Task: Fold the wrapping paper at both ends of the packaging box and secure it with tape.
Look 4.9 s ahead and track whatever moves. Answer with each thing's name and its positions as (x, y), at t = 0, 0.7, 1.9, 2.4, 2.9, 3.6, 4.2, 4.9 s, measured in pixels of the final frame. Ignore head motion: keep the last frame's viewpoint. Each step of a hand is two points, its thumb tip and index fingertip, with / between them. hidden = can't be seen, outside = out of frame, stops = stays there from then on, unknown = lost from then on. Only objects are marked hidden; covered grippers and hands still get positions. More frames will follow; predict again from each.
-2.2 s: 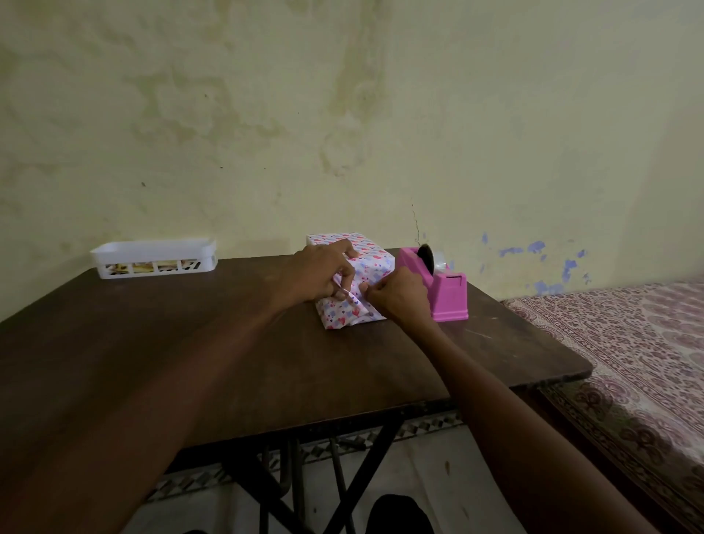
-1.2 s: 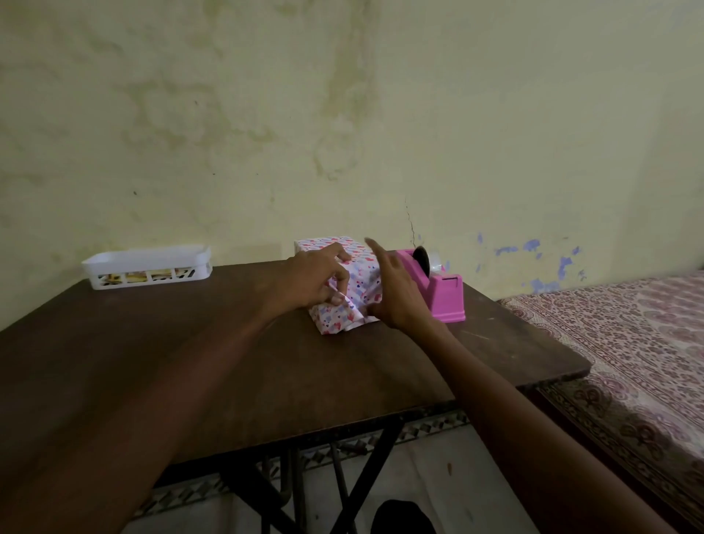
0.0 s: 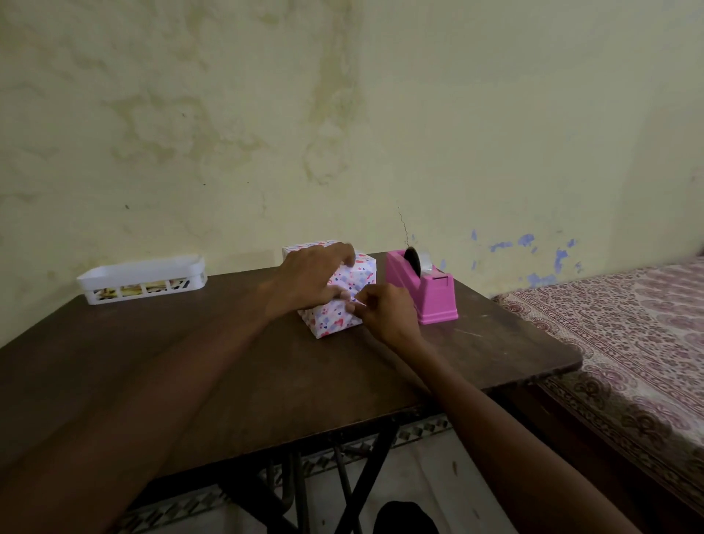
box wrapped in heart-patterned paper: (333, 287) (332, 288) (313, 283) (269, 298) (273, 300) (286, 297) (359, 293) (360, 292)
left hand: (351, 291)/(350, 266) (340, 274)/(359, 276) (322, 295)/(320, 235) (284, 313)/(263, 268) (280, 314)/(262, 270) (300, 306)/(277, 269) (376, 300)/(353, 269) (378, 300)/(354, 269)
right hand: (348, 304)/(356, 308) (351, 303)/(357, 305) (338, 288)/(336, 287) (284, 304)/(280, 280) (293, 327)/(285, 265) (294, 306)/(295, 265) (461, 256)/(450, 257) (434, 270)/(436, 276)

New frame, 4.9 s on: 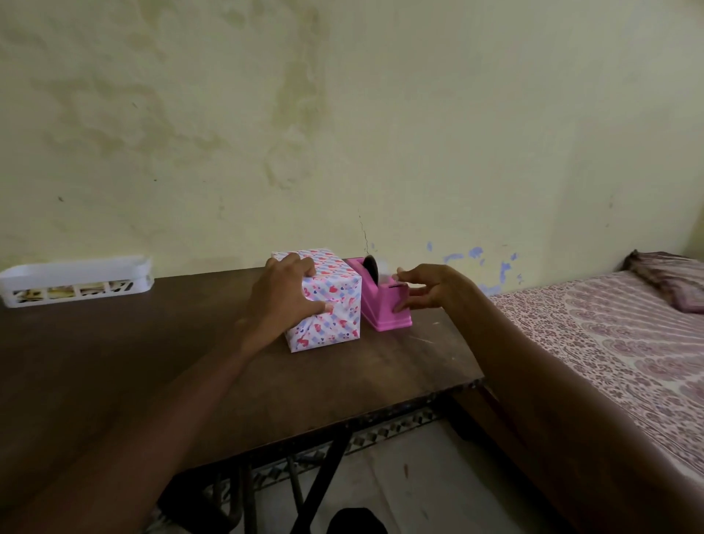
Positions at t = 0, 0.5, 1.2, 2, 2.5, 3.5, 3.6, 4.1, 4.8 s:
piece of clear tape: hidden (400, 295) (337, 315) (331, 306) (331, 305) hidden hidden hidden hidden
left hand: (336, 306)/(314, 276) (337, 306)/(313, 278) (331, 301)/(313, 277) (328, 297)/(313, 275) (326, 296)/(314, 276) (337, 289)/(319, 263) (337, 289)/(318, 264) (336, 288)/(317, 266) (341, 299)/(319, 265)
right hand: (391, 279)/(393, 284) (395, 299)/(403, 306) (335, 307)/(331, 317) (335, 293)/(336, 314) (333, 293)/(342, 319) (398, 265)/(401, 285) (396, 270)/(401, 283) (389, 278)/(394, 281) (405, 300)/(412, 303)

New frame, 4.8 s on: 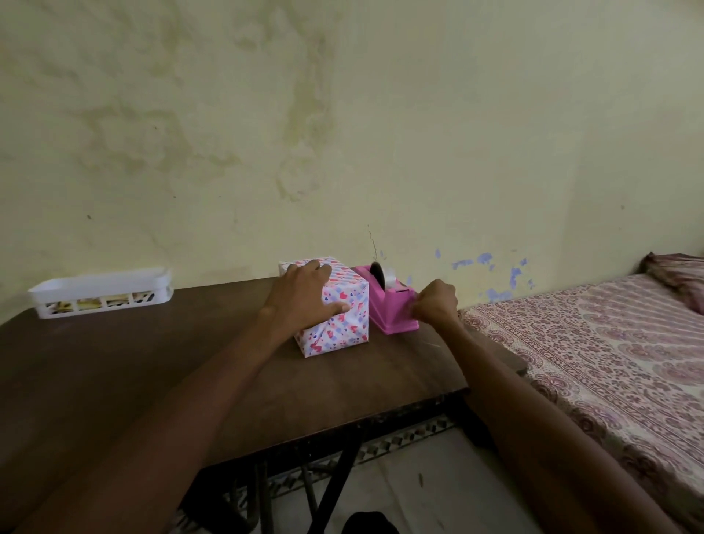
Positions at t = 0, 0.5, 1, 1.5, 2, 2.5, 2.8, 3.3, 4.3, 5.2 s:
box wrapped in heart-patterned paper: (328, 306) (327, 305) (327, 304) (326, 305) (324, 305) (323, 305) (324, 305) (323, 305) (239, 317) (268, 314)
piece of clear tape: (410, 301) (352, 319) (356, 320) (350, 318) (350, 315) hidden hidden hidden hidden hidden
left hand: (351, 304)/(329, 272) (346, 311)/(329, 271) (345, 306)/(330, 269) (346, 307)/(330, 268) (343, 305)/(329, 270) (343, 306)/(329, 271) (343, 306)/(328, 272) (343, 307)/(327, 273) (259, 325)/(230, 274) (260, 320)/(225, 304)
right hand: (413, 305)/(420, 308) (360, 321)/(362, 327) (358, 315)/(356, 322) (351, 311)/(357, 325) (348, 309)/(359, 322) (352, 312)/(379, 323) (349, 312)/(372, 320) (350, 314)/(363, 291) (270, 314)/(282, 269) (288, 313)/(292, 277)

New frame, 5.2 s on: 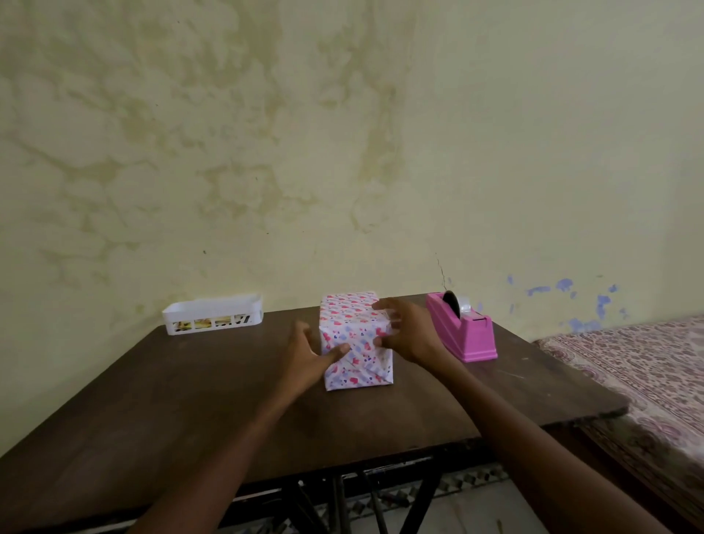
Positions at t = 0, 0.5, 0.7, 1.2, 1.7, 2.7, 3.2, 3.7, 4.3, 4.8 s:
box wrapped in heart-patterned paper: (356, 339) (385, 339) (393, 337) stops
piece of clear tape: hidden hidden hidden hidden hidden (481, 322) (483, 337) (421, 355) (418, 351) (416, 347)
left hand: (350, 345)/(318, 329) (396, 337)/(380, 311) (416, 341)/(398, 310) (422, 339)/(405, 301) (423, 339)/(406, 299) (421, 343)/(407, 309) (419, 342)/(408, 309) (416, 341)/(407, 310) (407, 345)/(406, 312) (409, 345)/(407, 311)
right hand: (374, 339)/(376, 306) (423, 337)/(413, 310) (492, 316)/(480, 312) (474, 320)/(480, 326) (477, 318)/(476, 321) (484, 327)/(489, 329) (487, 333)/(486, 337) (423, 343)/(420, 347) (418, 338)/(427, 350) (422, 341)/(437, 344)

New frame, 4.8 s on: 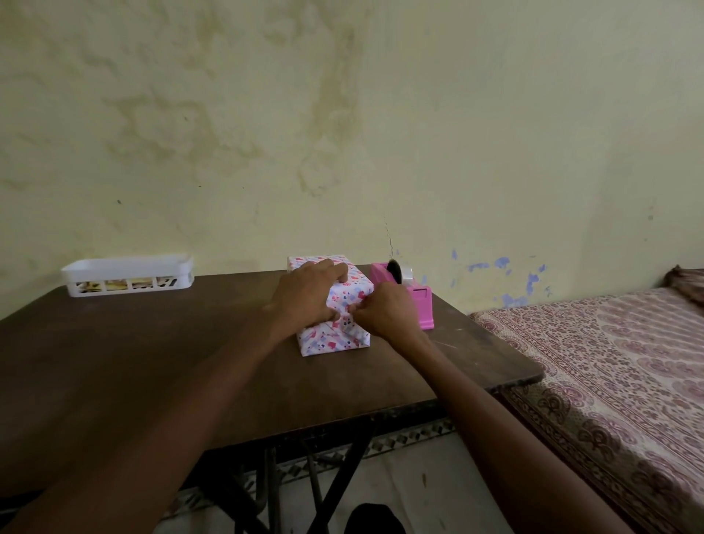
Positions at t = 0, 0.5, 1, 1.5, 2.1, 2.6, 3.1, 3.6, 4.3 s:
box wrapped in heart-patterned paper: (332, 305) (331, 304) (332, 304) (330, 305) (305, 308) (260, 321) (258, 309) (265, 306) (266, 298)
left hand: (345, 313)/(345, 277) (343, 314)/(343, 281) (343, 313)/(344, 278) (343, 312)/(343, 277) (290, 277)/(277, 256) (210, 286)/(206, 285) (181, 286)/(216, 292) (205, 300)/(223, 303) (212, 294)/(212, 295)
right hand: (359, 310)/(373, 313) (360, 305)/(379, 309) (353, 310)/(369, 307) (358, 315)/(367, 302) (327, 281)/(351, 278) (314, 282)/(312, 293) (311, 300)/(310, 290) stops

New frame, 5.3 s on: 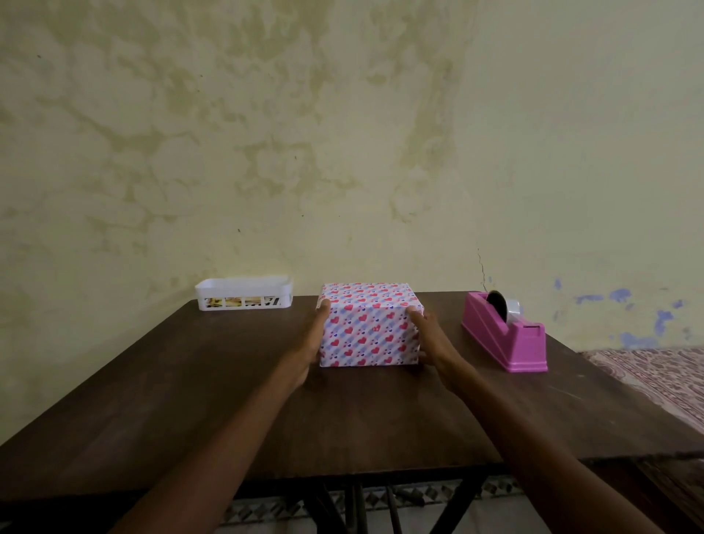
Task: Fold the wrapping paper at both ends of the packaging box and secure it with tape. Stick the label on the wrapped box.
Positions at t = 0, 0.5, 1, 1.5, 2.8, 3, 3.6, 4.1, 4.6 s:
box wrapped in heart-patterned paper: (370, 325) (369, 325) (366, 320) (363, 303) (361, 312) stops
white plastic basket: (244, 294) (244, 294) (244, 294) (244, 294) (244, 294) (244, 294) (244, 294) (243, 295) (224, 334)
left hand: (328, 301)/(333, 313) (327, 305)/(322, 311) (329, 306)/(320, 302) (350, 295)/(327, 291) (326, 277)/(309, 286) (311, 277)/(309, 275) (257, 283)/(254, 279) (231, 293)/(234, 288) (201, 331)/(212, 319)
right hand: (408, 305)/(416, 308) (408, 310)/(414, 308) (406, 306)/(411, 302) (390, 290)/(401, 287) (398, 278)/(409, 282) (392, 268)/(396, 268) (287, 282)/(290, 276) (280, 308)/(273, 284) (254, 309)/(244, 311)

